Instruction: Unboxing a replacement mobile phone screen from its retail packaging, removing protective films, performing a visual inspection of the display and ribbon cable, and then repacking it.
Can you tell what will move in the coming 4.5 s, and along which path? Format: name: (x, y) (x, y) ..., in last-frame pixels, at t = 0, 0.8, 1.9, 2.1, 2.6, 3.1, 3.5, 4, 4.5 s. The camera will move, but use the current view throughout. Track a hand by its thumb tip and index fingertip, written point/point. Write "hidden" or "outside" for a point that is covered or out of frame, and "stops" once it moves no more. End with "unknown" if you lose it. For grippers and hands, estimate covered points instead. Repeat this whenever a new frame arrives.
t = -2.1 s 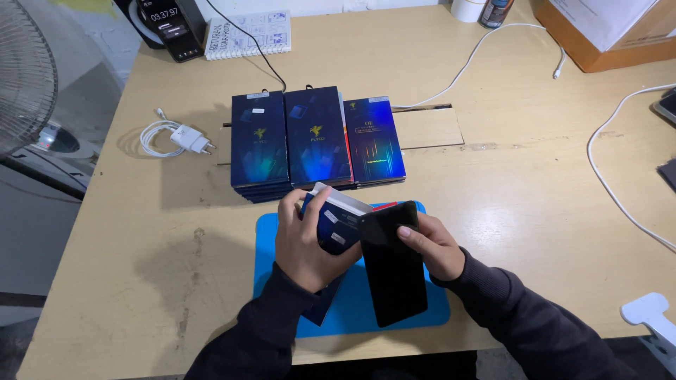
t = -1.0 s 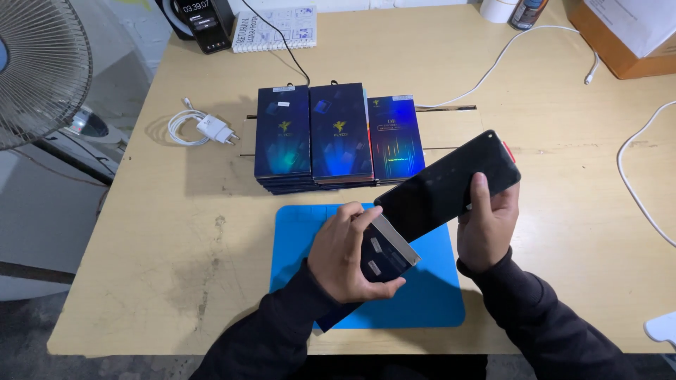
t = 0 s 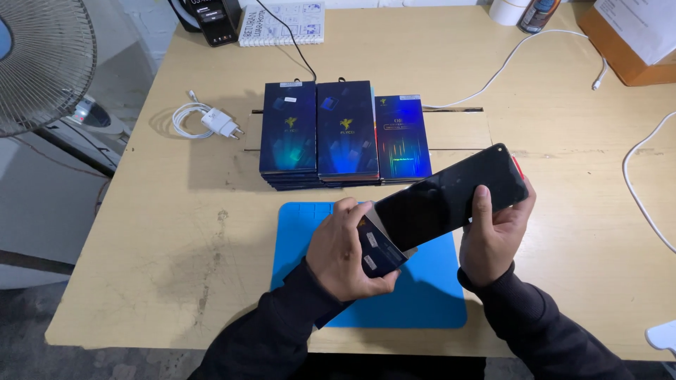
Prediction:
dark blue screen box labeled Hot 10: (364, 262) (356, 252) (347, 238) (353, 240) (351, 237) (349, 226) (351, 232) (355, 237) (367, 239)
black phone screen with punch-hole camera: (451, 197) (454, 195) (471, 305) (472, 306) (421, 325) (413, 323) (415, 323) (442, 313) (388, 257)
left hand: (393, 271)/(371, 204) (395, 268)/(387, 217) (401, 259)/(356, 262) (396, 264)/(356, 255) (367, 265)/(348, 278) (362, 259)/(354, 251) (354, 253)/(341, 257) (381, 263)/(360, 253) (392, 267)/(361, 248)
right hand: (488, 189)/(512, 170) (484, 192)/(534, 172) (514, 313)/(466, 288) (496, 326)/(473, 290) (462, 367)/(463, 342) (442, 354)/(454, 344) (447, 376)/(464, 346) (465, 334)/(449, 306) (391, 282)/(391, 268)

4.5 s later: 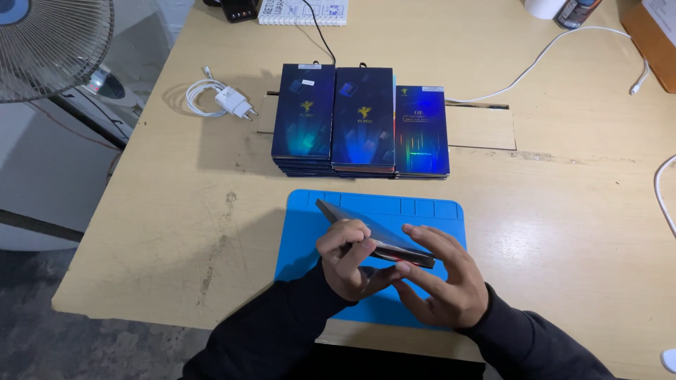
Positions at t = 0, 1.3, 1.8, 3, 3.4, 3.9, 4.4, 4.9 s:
dark blue screen box labeled Hot 10: (378, 234) (401, 246) (395, 249) (406, 284) (389, 284) (380, 279) (365, 288) (374, 279)
left hand: (402, 265)/(372, 243) (389, 256)/(372, 237) (382, 257)/(369, 234) (381, 285)/(382, 280) (373, 295)/(370, 292) (381, 306)/(368, 287) (378, 328)/(359, 299) (369, 330)/(360, 296)
right hand: (399, 280)/(402, 267) (444, 253)/(466, 245) (433, 263)/(460, 245) (442, 298)/(480, 280) (433, 316)/(432, 304) (409, 304)/(428, 300) (418, 307)/(418, 306) (433, 287)/(435, 285)

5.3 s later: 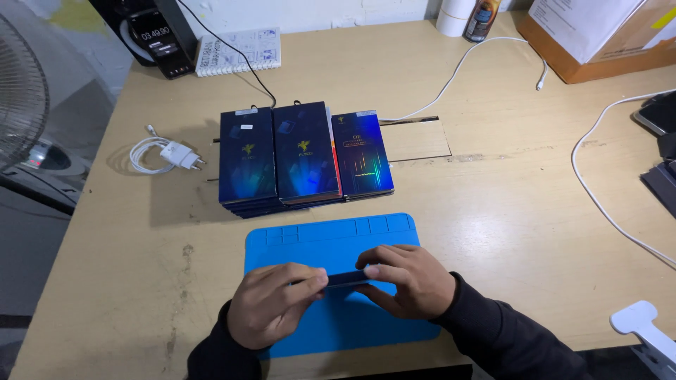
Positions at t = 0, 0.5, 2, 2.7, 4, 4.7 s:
dark blue screen box labeled Hot 10: (343, 280) (314, 223) (566, 164) stops
dark blue holographic screen box: (361, 152) (361, 152) (361, 152) (378, 151) (331, 261) (327, 261)
left hand: (319, 291)/(322, 280) (239, 239)/(231, 239) (356, 287)/(345, 278) (355, 286)/(345, 277) (352, 290)/(357, 225) (364, 287)/(346, 216)
right hand: (356, 289)/(360, 267) (358, 286)/(342, 262) (546, 167)/(541, 161) (409, 170)/(410, 171) (384, 254)/(363, 228) (378, 246)/(362, 206)

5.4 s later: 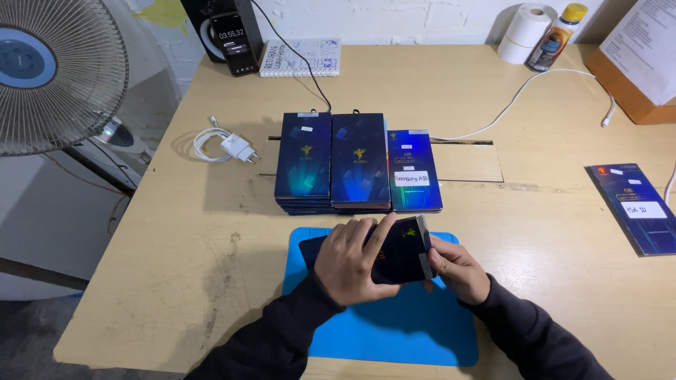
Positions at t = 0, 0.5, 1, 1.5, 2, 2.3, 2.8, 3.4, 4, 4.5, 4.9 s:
dark blue holographic screen box: (375, 253) (376, 254) (366, 248) (375, 251) (367, 246) (367, 250) (371, 253) (370, 252) (361, 251) (364, 265) (363, 271)
clear bubble wrap sleeve: hidden hidden hidden hidden hidden hidden hidden hidden (439, 221) (455, 218) (413, 223)
black phone screen with orange ribbon cable: hidden hidden hidden hidden hidden hidden hidden hidden (438, 223) (454, 218) (410, 223)
left hand: (396, 280)/(395, 216) (405, 281)/(395, 213) (393, 268)/(398, 216) (400, 268)/(400, 217) (388, 264)/(403, 221) (388, 267)/(408, 227) (384, 270)/(408, 226) (387, 273)/(408, 221) (400, 276)/(379, 208) (415, 295)/(385, 221) (419, 293)/(369, 210)
right hand: (431, 254)/(406, 246) (449, 255)/(438, 219) (429, 259)/(415, 252) (444, 253)/(429, 257) (428, 255)/(423, 250) (421, 257)/(410, 254) (422, 256)/(417, 260) (428, 251)/(426, 258) (458, 219)/(461, 207) (505, 201)/(510, 196) (460, 225)/(465, 214)

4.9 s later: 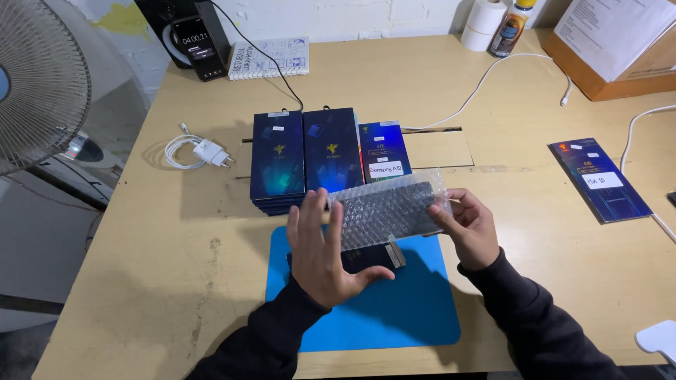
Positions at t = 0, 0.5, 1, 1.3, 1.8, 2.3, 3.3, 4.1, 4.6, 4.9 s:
clear bubble wrap sleeve: (387, 211) (372, 242) (369, 236) (361, 250) (341, 257) stops
black phone screen with orange ribbon cable: (384, 212) (373, 241) (425, 208) (449, 198) (386, 216) (389, 222) (383, 210) (382, 202) (382, 237) (393, 253)
left hand: (395, 277)/(339, 201) (370, 261)/(381, 216) (379, 270)/(368, 210) (390, 280)/(366, 219) (355, 233)/(359, 220) (374, 254)/(375, 225) (365, 241)/(361, 211) (362, 245)/(351, 199) (362, 240)/(371, 220) (359, 237)/(374, 231)
right hand: (431, 209)/(436, 198) (418, 221)/(405, 226) (473, 184)/(472, 187) (492, 174)/(491, 180) (428, 200)/(432, 196) (435, 196)/(439, 193) (435, 233)/(437, 236) (441, 230)/(444, 231) (442, 219)/(446, 226) (441, 210)/(442, 215)

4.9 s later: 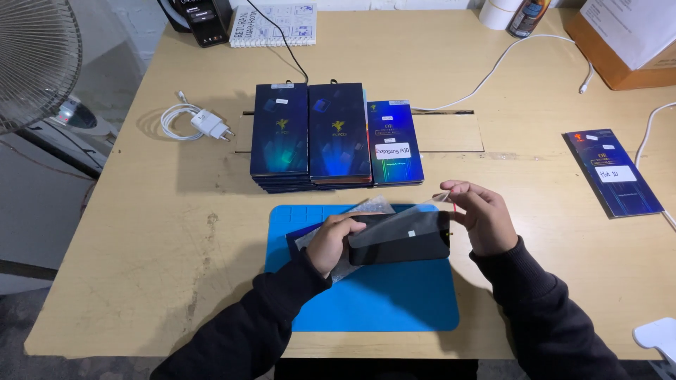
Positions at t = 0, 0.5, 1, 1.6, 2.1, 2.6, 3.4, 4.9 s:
black phone screen with orange ribbon cable: (398, 237) (399, 221) (391, 206) (385, 197) (387, 194) (389, 200) (412, 233) (382, 203)
left hand: (364, 220)/(380, 214) (363, 210)/(381, 206) (341, 210)/(358, 207) (332, 211)/(350, 198) (341, 206)/(354, 190) (330, 214)/(338, 200) (395, 247)/(397, 222) (374, 233)/(362, 190)
right hand: (452, 196)/(453, 201) (465, 194)/(464, 199) (481, 179)/(477, 181) (422, 242)/(447, 221) (390, 238)/(382, 213) (441, 205)/(449, 155) (433, 205)/(442, 171) (393, 269)/(394, 267)

